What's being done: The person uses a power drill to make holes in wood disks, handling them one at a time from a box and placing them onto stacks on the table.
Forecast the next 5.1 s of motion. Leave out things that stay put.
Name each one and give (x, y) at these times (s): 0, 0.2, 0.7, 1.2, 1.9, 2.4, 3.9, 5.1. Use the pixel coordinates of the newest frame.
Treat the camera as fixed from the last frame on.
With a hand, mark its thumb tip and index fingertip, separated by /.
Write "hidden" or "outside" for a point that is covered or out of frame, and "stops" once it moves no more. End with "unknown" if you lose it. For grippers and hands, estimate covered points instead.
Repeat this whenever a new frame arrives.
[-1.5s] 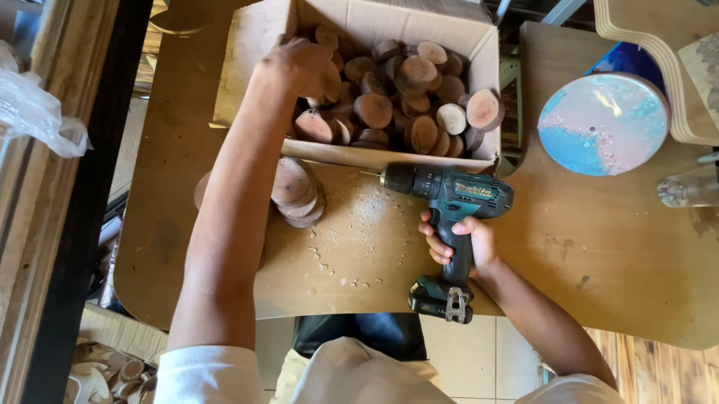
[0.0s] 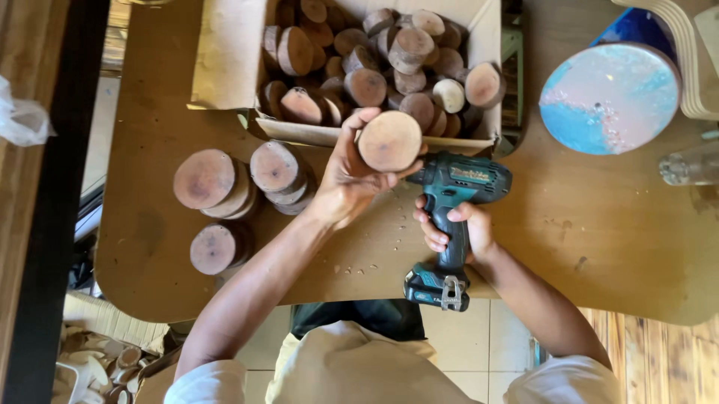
round wood disk with bark edge: (390, 141) (398, 139) (382, 153) (360, 171) (361, 167) (363, 152) (354, 157) (363, 170)
left hand: (400, 178)/(378, 109) (372, 152)/(383, 102) (352, 167)/(374, 114) (333, 134)/(378, 136) (333, 151)/(372, 131) (333, 145)/(371, 119) (325, 156)/(354, 123) (334, 176)/(367, 124)

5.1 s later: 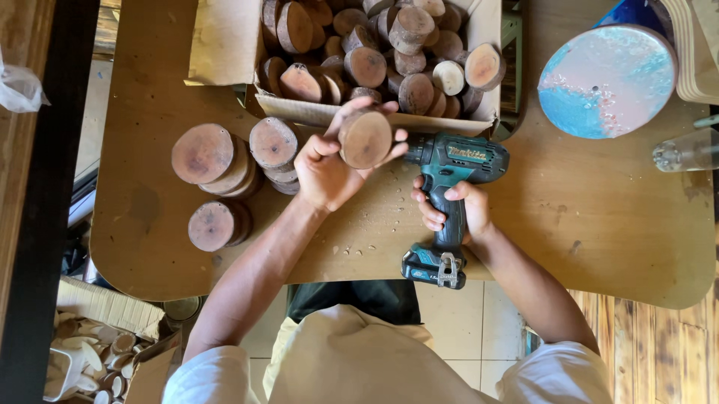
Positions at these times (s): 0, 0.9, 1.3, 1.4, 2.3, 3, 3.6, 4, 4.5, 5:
teal Makita cordless drill: (449, 175) (449, 176) (452, 178) (457, 181) (482, 188) (460, 206) (458, 199) stops
round wood disk with bark edge: (365, 139) (364, 134) (358, 131) (347, 132) stops
left hand: (335, 147)/(369, 95) (323, 120)/(375, 90) (320, 117)/(378, 104) (310, 115)/(369, 107) (316, 110)/(361, 93) (318, 110)/(361, 94) (319, 108)/(360, 91) stops
right hand: (453, 198)/(416, 183) (453, 198)/(416, 183) (456, 201)/(418, 184) (461, 206)/(423, 186) (482, 224)/(445, 191) (428, 235)/(410, 205) (434, 234)/(414, 199) stops

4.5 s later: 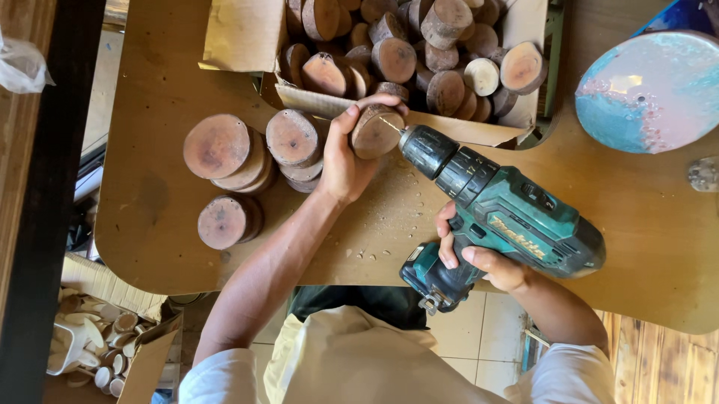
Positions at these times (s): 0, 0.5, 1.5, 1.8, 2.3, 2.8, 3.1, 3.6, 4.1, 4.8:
left hand: (354, 109)/(397, 96) (356, 109)/(397, 95) (353, 115)/(392, 102) (351, 114)/(392, 104) (352, 112)/(392, 104) (355, 111)/(394, 106) (355, 111)/(394, 106) (356, 111)/(394, 106) (353, 117)/(390, 111) (354, 118)/(389, 110)
right hand: (467, 254)/(442, 213) (469, 253)/(444, 214) (464, 255)/(437, 223) (457, 254)/(438, 231) (455, 244)/(439, 225) (459, 210)/(451, 200) (454, 221)/(442, 207) (458, 251)/(445, 233) (464, 250)/(446, 229) (466, 247)/(449, 226)

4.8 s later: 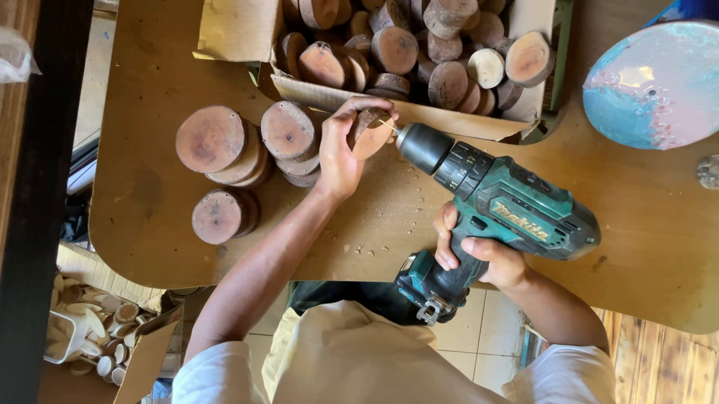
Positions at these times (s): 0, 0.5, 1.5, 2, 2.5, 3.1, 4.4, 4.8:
left hand: (352, 113)/(389, 105) (352, 113)/(390, 106) (354, 114)/(391, 109) (355, 114)/(393, 109) (355, 115)/(393, 110) (356, 116)/(395, 113) (353, 113)/(373, 110) (351, 116)/(370, 116)

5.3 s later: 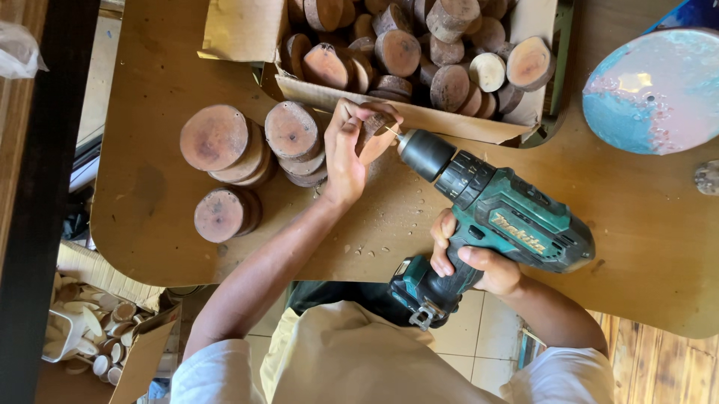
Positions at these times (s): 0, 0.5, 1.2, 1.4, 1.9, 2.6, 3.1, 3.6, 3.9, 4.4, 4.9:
left hand: (353, 116)/(370, 116) (356, 118)/(372, 118) (356, 119)/(374, 121) (355, 118)/(373, 121) (358, 120)/(376, 120) (358, 120)/(376, 123) (360, 122)/(378, 122) stops

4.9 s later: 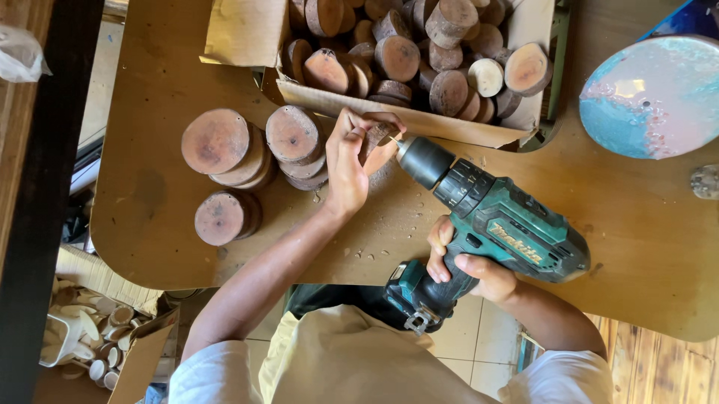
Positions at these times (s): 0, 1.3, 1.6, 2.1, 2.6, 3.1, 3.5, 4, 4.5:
left hand: (362, 127)/(382, 128) (363, 130)/(385, 128) (360, 130)/(379, 129) (372, 132)/(384, 134) (366, 131)/(377, 132) (364, 130)/(371, 132) (368, 133)/(378, 124) (364, 132)/(373, 117) (361, 132)/(370, 120)

